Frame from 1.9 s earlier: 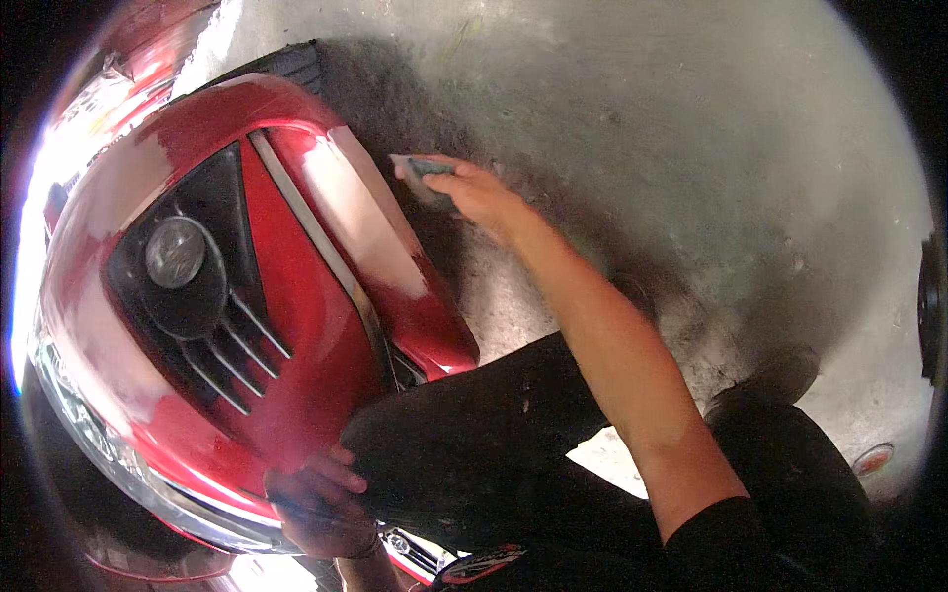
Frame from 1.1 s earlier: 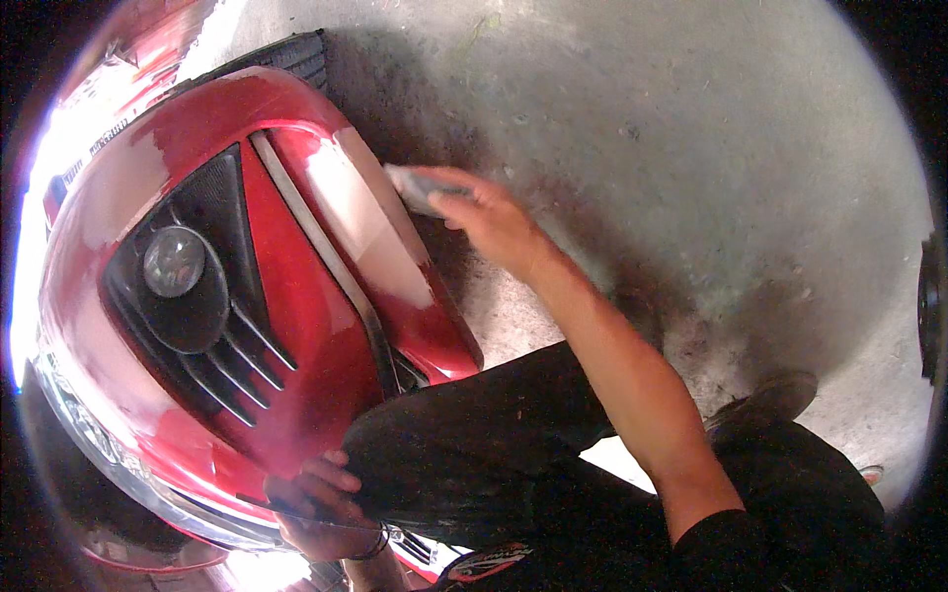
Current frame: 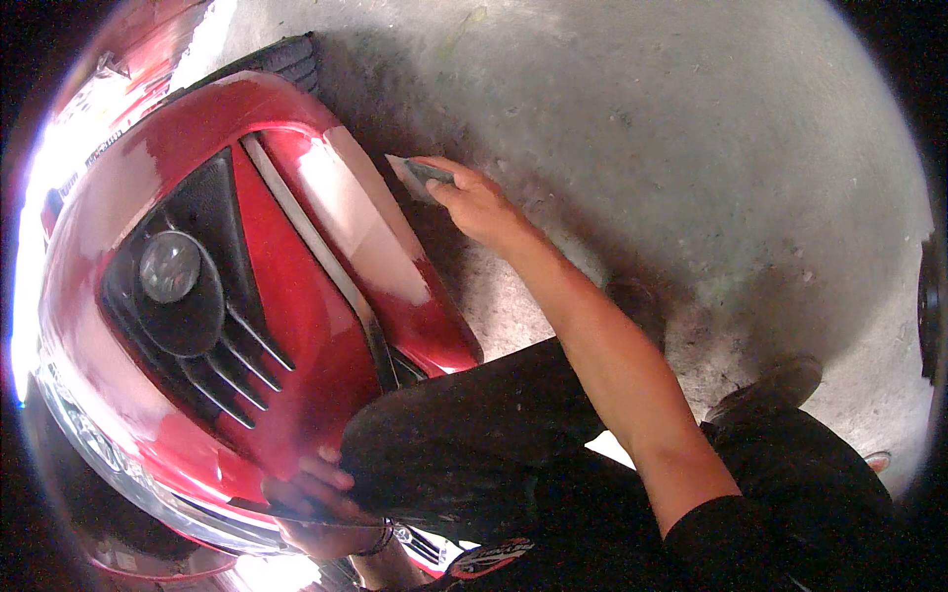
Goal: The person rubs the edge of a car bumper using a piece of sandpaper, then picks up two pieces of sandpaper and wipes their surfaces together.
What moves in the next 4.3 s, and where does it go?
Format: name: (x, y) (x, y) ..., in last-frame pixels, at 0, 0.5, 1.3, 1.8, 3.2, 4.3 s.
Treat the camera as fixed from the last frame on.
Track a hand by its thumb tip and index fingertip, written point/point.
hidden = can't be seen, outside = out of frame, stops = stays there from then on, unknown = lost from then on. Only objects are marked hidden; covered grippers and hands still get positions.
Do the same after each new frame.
thin metal putty spreader: (418, 178) (418, 222) (439, 227) (413, 202) (432, 197) (388, 144)
right hand: (426, 188)/(415, 167) (436, 234)/(406, 207) (456, 238)/(427, 212) (418, 222)/(409, 189) (425, 187)/(422, 191) (402, 156)/(395, 135)

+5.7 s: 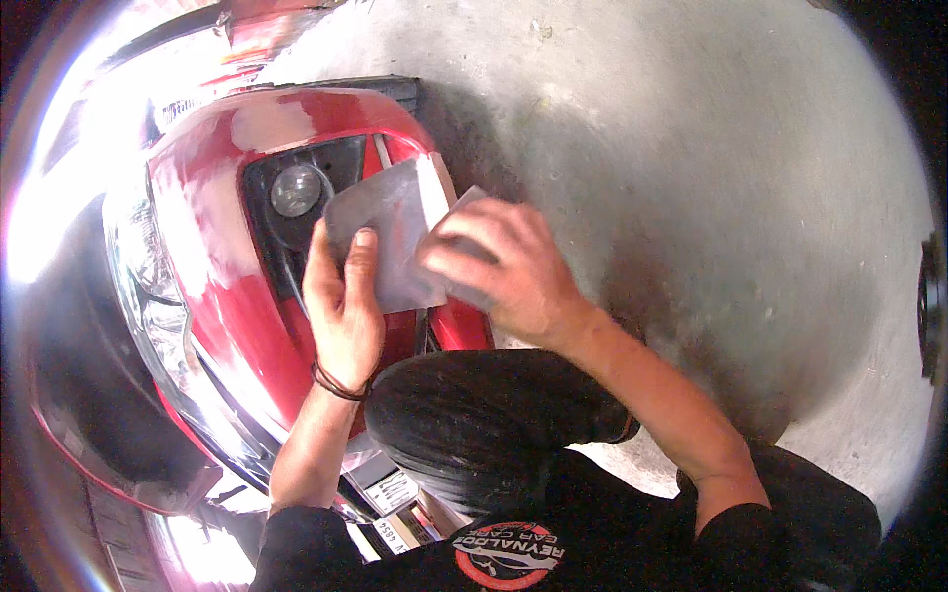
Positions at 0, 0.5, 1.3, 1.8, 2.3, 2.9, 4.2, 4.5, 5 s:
thin metal putty spreader: (459, 237) (490, 197) (501, 214) (485, 224) (572, 299) hidden hidden hidden hidden
thin metal putty spreader: (385, 237) (202, 344) (189, 352) (193, 360) (255, 314) outside hidden hidden hidden
left hand: (356, 233)/(350, 207) (204, 361)/(175, 347) (160, 367)/(189, 339) (166, 370)/(193, 335) (233, 329)/(243, 309) outside unknown
right hand: (470, 272)/(435, 261) (489, 198)/(485, 208) (510, 231)/(503, 209) (488, 233)/(471, 210) (612, 281)/(588, 263) unknown

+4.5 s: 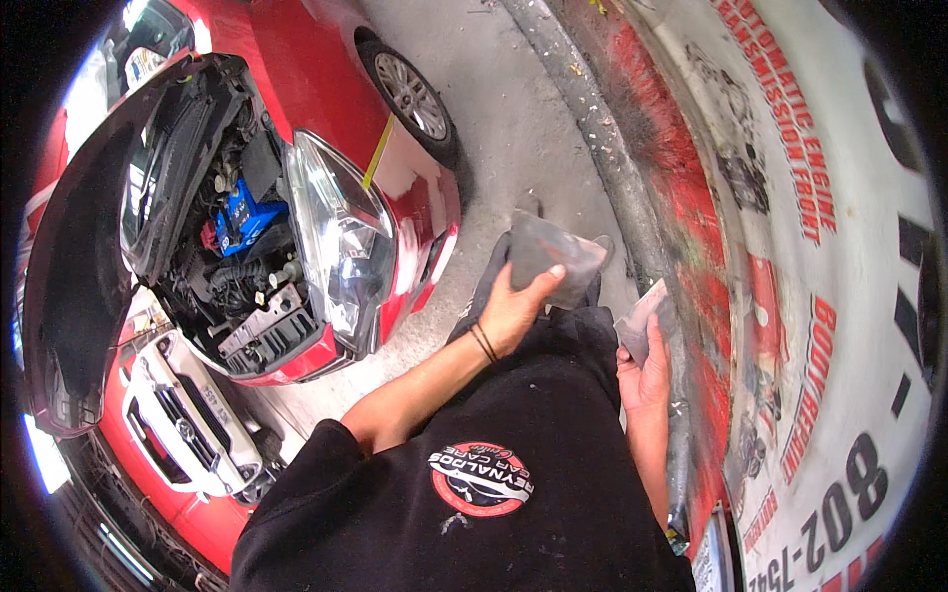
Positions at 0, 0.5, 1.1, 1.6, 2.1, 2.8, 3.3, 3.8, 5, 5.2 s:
thin metal putty spreader: (646, 320) (633, 251) (623, 136) (657, 171) (638, 208) (676, 217) (725, 267) (738, 230) (679, 353) (666, 442)
thin metal putty spreader: (555, 260) (584, 212) (561, 210) (566, 212) (558, 214) (525, 159) (639, 205) (626, 234) (616, 322) (627, 399)
left hand: (560, 272)/(556, 258) (589, 237)/(591, 194) (550, 209)/(571, 199) (565, 210)/(579, 209) (568, 212)/(579, 215) (511, 184)/(532, 191) (611, 239)/(643, 197) (630, 261)/(703, 141) (614, 317)/(646, 301) (618, 404)/(656, 387)
right hand: (657, 319)/(652, 312) (636, 244)/(638, 239) (629, 138)/(635, 123) (663, 195)/(670, 162) (622, 222)/(630, 182) (669, 226)/(687, 206) (733, 260)/(762, 229) (711, 225)/(771, 216) (661, 376)/(662, 349) (668, 454)/(676, 431)

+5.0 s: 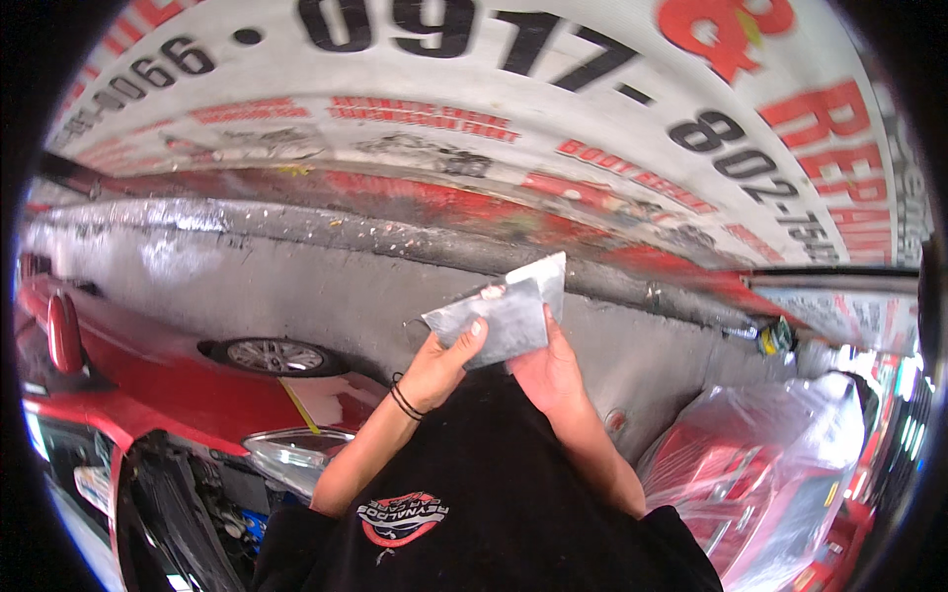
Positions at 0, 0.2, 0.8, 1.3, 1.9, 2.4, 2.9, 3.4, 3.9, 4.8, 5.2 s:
thin metal putty spreader: (542, 284) (616, 319) (723, 449) (730, 453) (743, 428) (718, 444) (737, 421) (754, 399) (746, 403) (708, 483) (711, 471)
thin metal putty spreader: (489, 321) (543, 338) (708, 457) (730, 442) (735, 408) (752, 394) (737, 395) (727, 382) (753, 383) (736, 487) (715, 483)
left hand: (479, 322)/(490, 293) (538, 346)/(550, 313) (705, 454)/(727, 434) (725, 454)/(742, 434) (750, 398)/(734, 408) (750, 407)/(749, 405) (741, 401)/(733, 396) (729, 396)/(718, 395) (764, 369)/(745, 393) (736, 487)/(729, 491) (721, 481)/(711, 482)
right hand: (551, 305)/(535, 296) (625, 321)/(613, 308) (718, 449)/(719, 445) (733, 447)/(729, 445) (750, 421)/(745, 419) (731, 442)/(724, 431) (745, 419)/(738, 418) (756, 393)/(755, 396) (753, 397)/(745, 401) (708, 490)/(706, 481) (706, 483)/(702, 476)

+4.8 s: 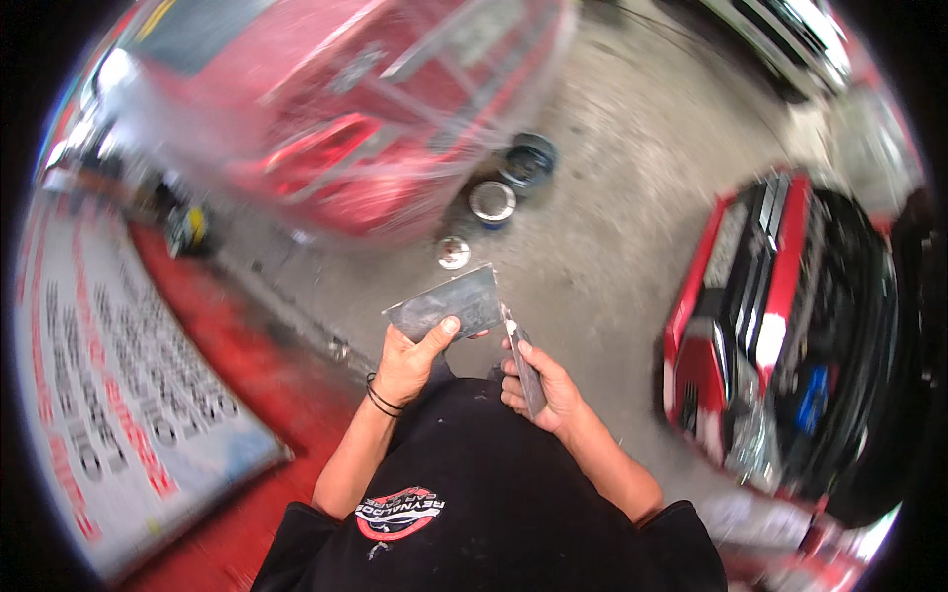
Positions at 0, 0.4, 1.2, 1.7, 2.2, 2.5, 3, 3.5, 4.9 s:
thin metal putty spreader: (523, 364) (542, 433) (592, 516) (595, 547) (614, 590) (619, 562) (638, 576) (619, 551) (703, 501)
thin metal putty spreader: (446, 306) (516, 369) (583, 459) (588, 515) (586, 531) (622, 533) (633, 556) (675, 543) (774, 506)
left hand: (457, 323)/(464, 301) (507, 375)/(520, 372) (571, 472)/(591, 457) (561, 533)/(585, 522) (591, 531)/(585, 530) (630, 540)/(623, 535) (658, 559)/(636, 551) (678, 546)/(678, 536) (772, 506)/(773, 514)
right hand: (524, 345)/(515, 356) (560, 418)/(547, 411) (594, 520)/(607, 503) (592, 543)/(604, 540) outside (607, 566)/(624, 560) (617, 586)/(638, 581) (625, 564)/(621, 552) (708, 498)/(708, 492)

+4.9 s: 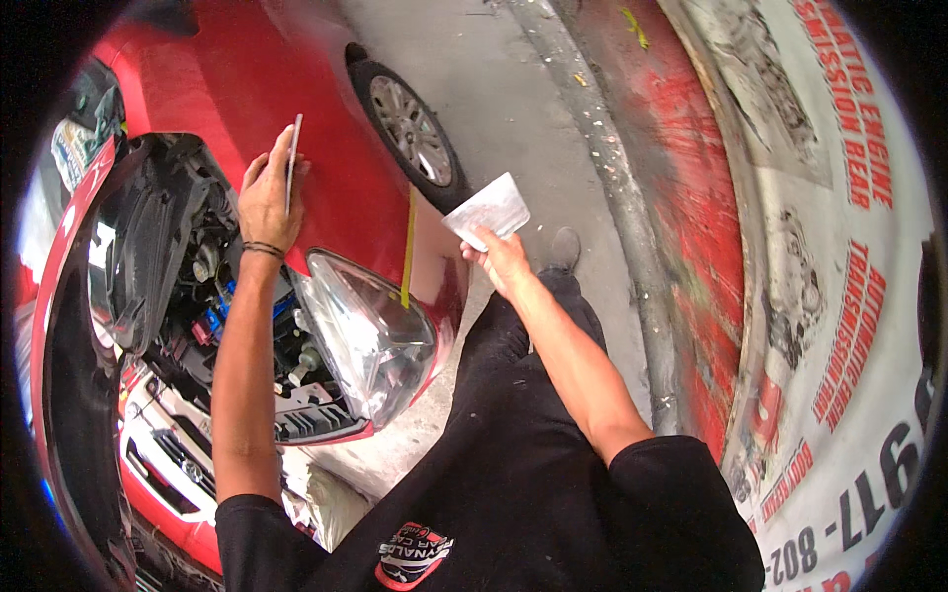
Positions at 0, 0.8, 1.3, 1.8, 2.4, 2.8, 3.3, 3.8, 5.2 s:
thin metal putty spreader: (489, 212) (457, 173) (458, 176) (457, 184) (467, 197) (459, 190) (456, 187) (456, 203) (457, 221)
right hand: (476, 223)/(471, 223) (446, 187)/(450, 193) (444, 192)/(448, 198) (444, 196)/(448, 201) (451, 205)/(455, 206) (444, 199)/(449, 207) (440, 202)/(456, 218) (440, 220)/(450, 235) (444, 236)/(444, 241)

